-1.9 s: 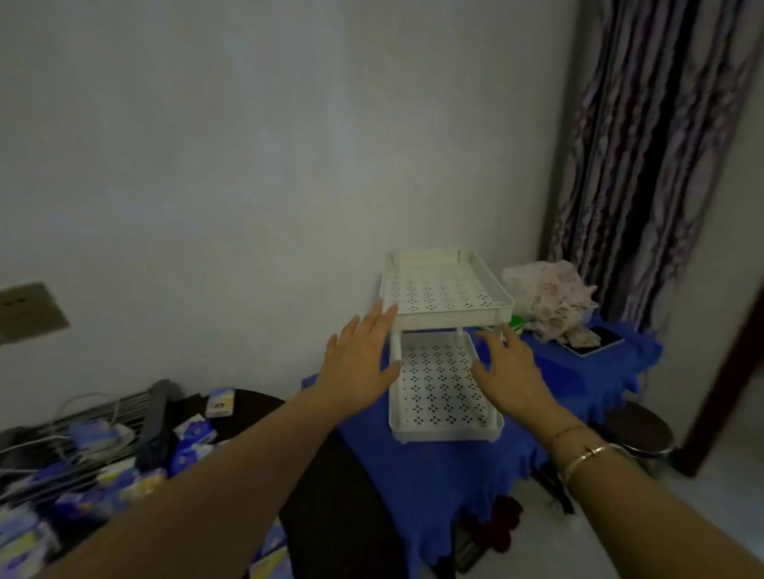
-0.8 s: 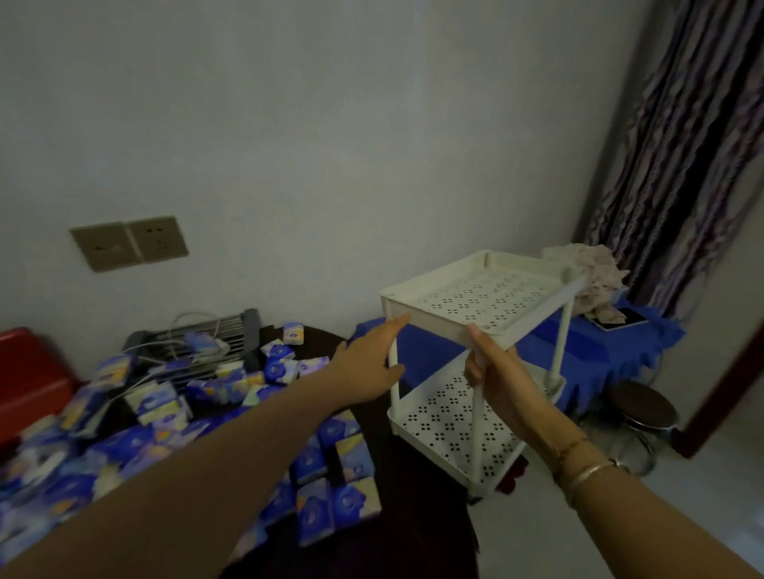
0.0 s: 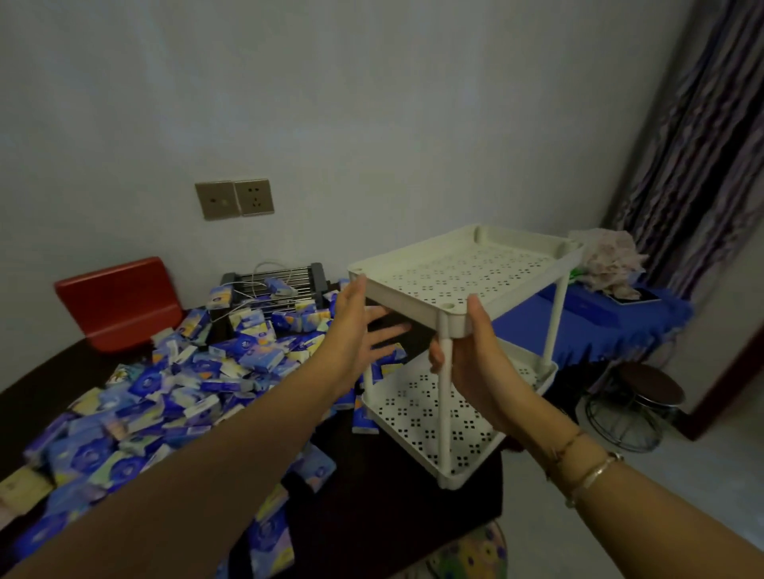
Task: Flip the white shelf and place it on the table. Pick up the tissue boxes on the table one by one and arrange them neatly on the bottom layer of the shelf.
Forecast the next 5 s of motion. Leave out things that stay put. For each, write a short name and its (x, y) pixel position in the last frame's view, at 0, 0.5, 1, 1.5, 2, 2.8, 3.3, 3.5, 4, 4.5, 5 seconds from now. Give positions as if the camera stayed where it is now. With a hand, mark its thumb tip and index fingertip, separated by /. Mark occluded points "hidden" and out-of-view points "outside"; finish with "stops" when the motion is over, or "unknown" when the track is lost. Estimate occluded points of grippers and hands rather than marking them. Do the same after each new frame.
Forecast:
white two-tier plastic shelf: (460, 349) (472, 435) (430, 404) (430, 392) (439, 402) (429, 390) (419, 398) (420, 397) (414, 385) stops
blue tissue pack: hidden hidden hidden hidden hidden (371, 390) (363, 444) (365, 446) (350, 412) (330, 400) (331, 408)
left hand: (373, 282)/(362, 280) (378, 340)/(379, 332) (321, 339)/(332, 327) (321, 340)/(306, 319) (321, 332)/(313, 325) (366, 485)/(361, 454) (360, 476)/(353, 448) (350, 487)/(351, 453) (335, 437)/(328, 428) (328, 435)/(324, 417) (321, 435)/(327, 407)
right hand: (464, 296)/(413, 327) (585, 333)/(531, 333) (473, 342)/(459, 333) (417, 434)/(410, 388) (381, 422)/(378, 394) (382, 454)/(378, 419) (379, 426)/(378, 426) (364, 448)/(365, 419) (331, 420)/(337, 408) (336, 392)/(332, 372) (341, 380)/(337, 350)

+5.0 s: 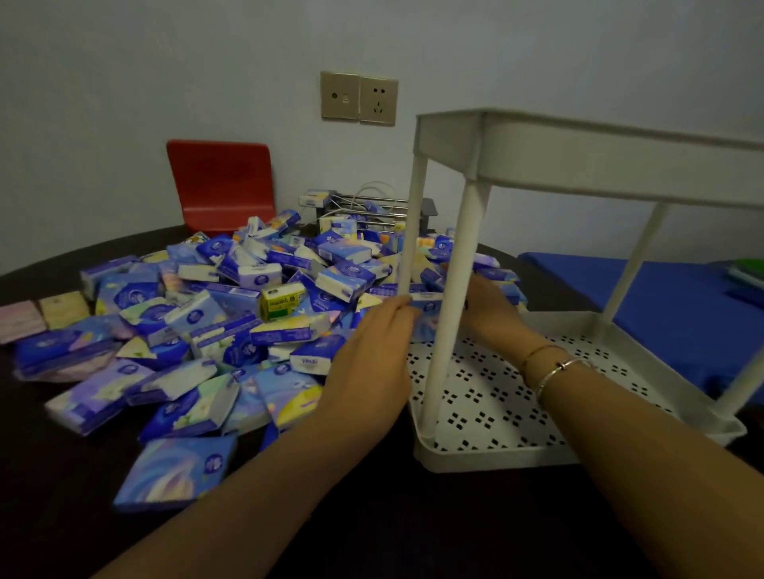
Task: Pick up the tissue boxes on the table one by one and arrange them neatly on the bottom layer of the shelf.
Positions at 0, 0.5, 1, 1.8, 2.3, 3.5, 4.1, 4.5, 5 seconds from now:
light blue swirl tissue pack: hidden (479, 275) (486, 331) (460, 307) (438, 321) hidden hidden hidden hidden
dark blue tissue pack: (341, 282) (352, 276) (402, 296) (431, 315) (449, 338) (425, 343) (425, 335) stops
blue and yellow tissue pack: (290, 330) (290, 330) (290, 330) (290, 330) (290, 330) (290, 330) (285, 342) (258, 308) (340, 415)
light blue swirl tissue pack: (320, 355) (320, 355) (320, 355) (320, 355) (320, 355) (320, 355) (318, 356) (330, 330) (401, 349)
left hand: (407, 342)/(424, 303) (362, 291)/(335, 259) (410, 321)/(407, 274) (422, 316)/(421, 303) (433, 340)/(417, 300) (397, 338)/(416, 291) (280, 359)/(279, 311) (267, 306)/(269, 281) (393, 412)/(399, 333)
right hand: (441, 304)/(443, 264) (492, 269)/(494, 259) (507, 319)/(509, 302) (467, 301)/(460, 276) (451, 351)/(453, 308) (471, 342)/(464, 349) (323, 383)/(314, 335) (325, 349)/(329, 328) (414, 367)/(431, 334)

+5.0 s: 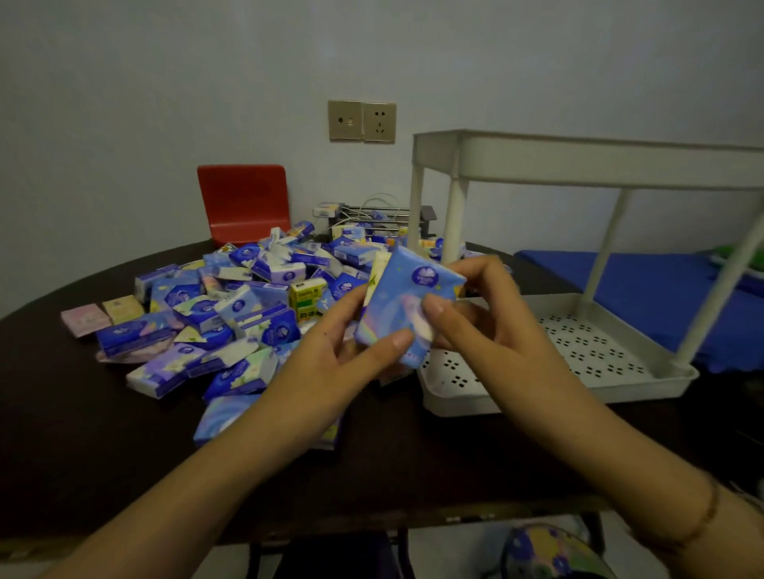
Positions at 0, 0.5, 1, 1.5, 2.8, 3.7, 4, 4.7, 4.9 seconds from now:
blue and yellow tissue pack: (380, 281) (494, 286) (450, 315) (450, 313) (452, 299) hidden hidden hidden hidden
light blue swirl tissue pack: (408, 306) (506, 304) (456, 330) (452, 333) (455, 321) hidden hidden hidden hidden
dark blue tissue pack: hidden (383, 305) (383, 305) (383, 305) (408, 296) (450, 335) (454, 323) stops
blue and orange swirl tissue pack: hidden hidden hidden hidden (470, 269) (489, 348) (470, 351) (463, 353) (466, 359)
left hand: (404, 336)/(406, 288) (401, 304)/(410, 289) (443, 339)/(425, 308) (427, 333)/(421, 302) (393, 273)/(403, 265) (441, 324)/(443, 306) (435, 321)/(443, 312) (412, 382)/(401, 335) (396, 375)/(398, 342)
right hand: (417, 296)/(428, 282) (508, 311)/(508, 282) (454, 335)/(455, 288) (451, 336)/(460, 316) (463, 271)/(458, 275) (491, 351)/(487, 327) (471, 351)/(477, 327) (468, 359)/(473, 315) (476, 348)/(481, 317)

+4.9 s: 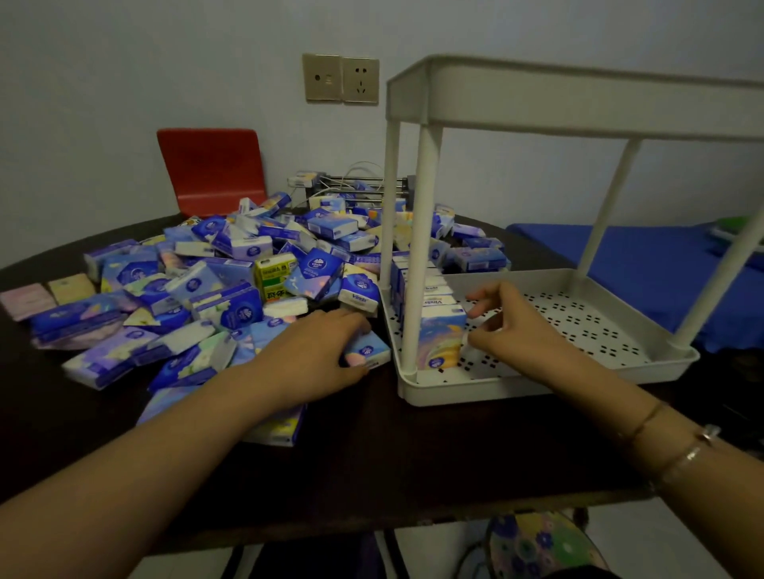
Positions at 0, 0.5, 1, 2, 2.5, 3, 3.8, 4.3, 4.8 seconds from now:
dark blue and pastel tissue pack: (365, 349) (352, 291) (405, 312) (442, 347) (445, 321) stops
yellow tissue pack: (359, 288) hidden hidden (361, 295) (380, 301) (464, 322) (462, 355) (446, 356) (437, 341)
left hand: (370, 361)/(373, 324) (330, 260)/(343, 271) (388, 276)/(387, 262) (349, 288)/(360, 264) (375, 299)/(366, 272) (447, 349)/(413, 290) (443, 364)/(420, 341) (414, 363)/(409, 341) (386, 322)/(394, 309)
right hand: (457, 331)/(464, 296) (474, 313)/(471, 292) (444, 305)/(428, 271) (443, 348)/(466, 315) (434, 344)/(431, 269) (471, 344)/(466, 315) (458, 360)/(479, 346) (469, 364)/(463, 348) (450, 271)/(453, 253)

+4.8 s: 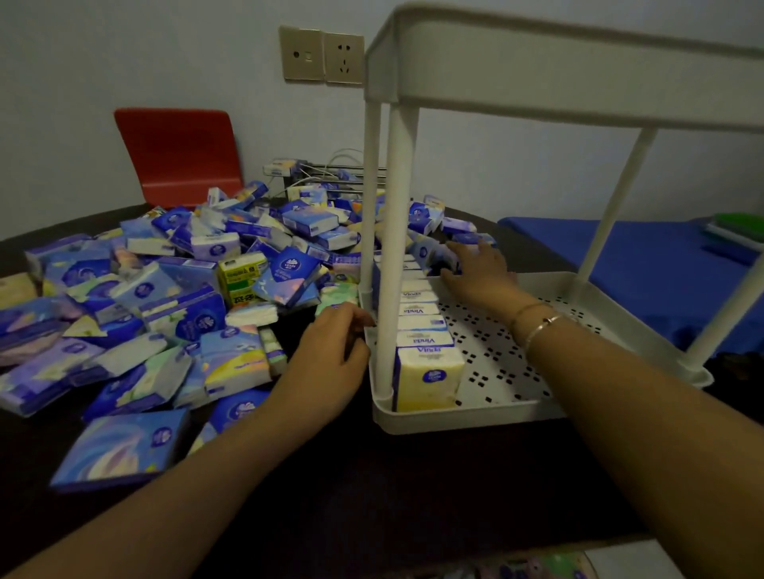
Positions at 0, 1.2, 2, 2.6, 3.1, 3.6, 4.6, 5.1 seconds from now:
dark blue tissue pack: (463, 253) (469, 395) (437, 383) stops
blue pink and yellow tissue pack: (234, 359) (234, 359) (234, 359) (236, 363) (177, 323) (283, 304) (516, 292) (453, 266)
light green tissue pack: (273, 350) (273, 350) (273, 350) (268, 350) (255, 349) (408, 343) (582, 305) (474, 275)
left hand: (366, 334)/(375, 317) (410, 358)/(388, 346) (419, 399)/(406, 356) (222, 395)/(227, 332) (134, 335)/(171, 317) (201, 264)/(229, 312) (538, 338)/(526, 321) (463, 374)/(418, 323)
right hand: (439, 271)/(442, 251) (489, 371)/(474, 363) (451, 373)/(444, 350) (273, 369)/(258, 322) (239, 369)/(255, 324) (427, 346)/(431, 315) (577, 310)/(529, 289) (469, 294)/(466, 263)

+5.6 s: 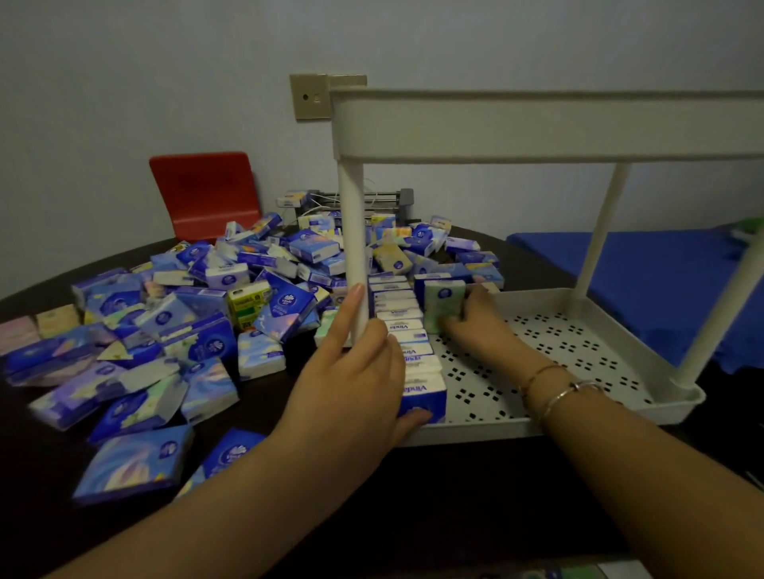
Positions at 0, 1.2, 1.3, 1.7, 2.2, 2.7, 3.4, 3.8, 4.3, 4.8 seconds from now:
light green tissue pack: (444, 304) hidden hidden hidden (434, 292) (434, 292) (434, 292) (434, 292) (434, 292) hidden
light blue swirl tissue pack: (134, 463) (134, 463) (134, 464) (136, 466) (177, 459) (359, 425) (440, 318) (443, 320) (431, 321) (431, 321)
dark blue tissue pack with yellow corner: (223, 460) (223, 460) (223, 460) (226, 478) (278, 418) (404, 374) (438, 298) (442, 300) (432, 297) (432, 297)
left hand: (420, 416)/(361, 372) (253, 483)/(269, 422) (199, 492)/(219, 428) (128, 503)/(149, 415) (213, 486)/(174, 379) (409, 457)/(354, 321) (392, 409)/(381, 364) (391, 408)/(379, 364) (391, 413)/(386, 356) (248, 442)/(274, 396)
right hand: (440, 320)/(450, 300) (322, 399)/(307, 384) (270, 424)/(255, 403) (178, 512)/(232, 420) (233, 469)/(271, 383) (389, 401)/(402, 346) (434, 324)/(443, 287) (439, 324)/(453, 298) (468, 323)/(464, 291) (302, 385)/(268, 391)

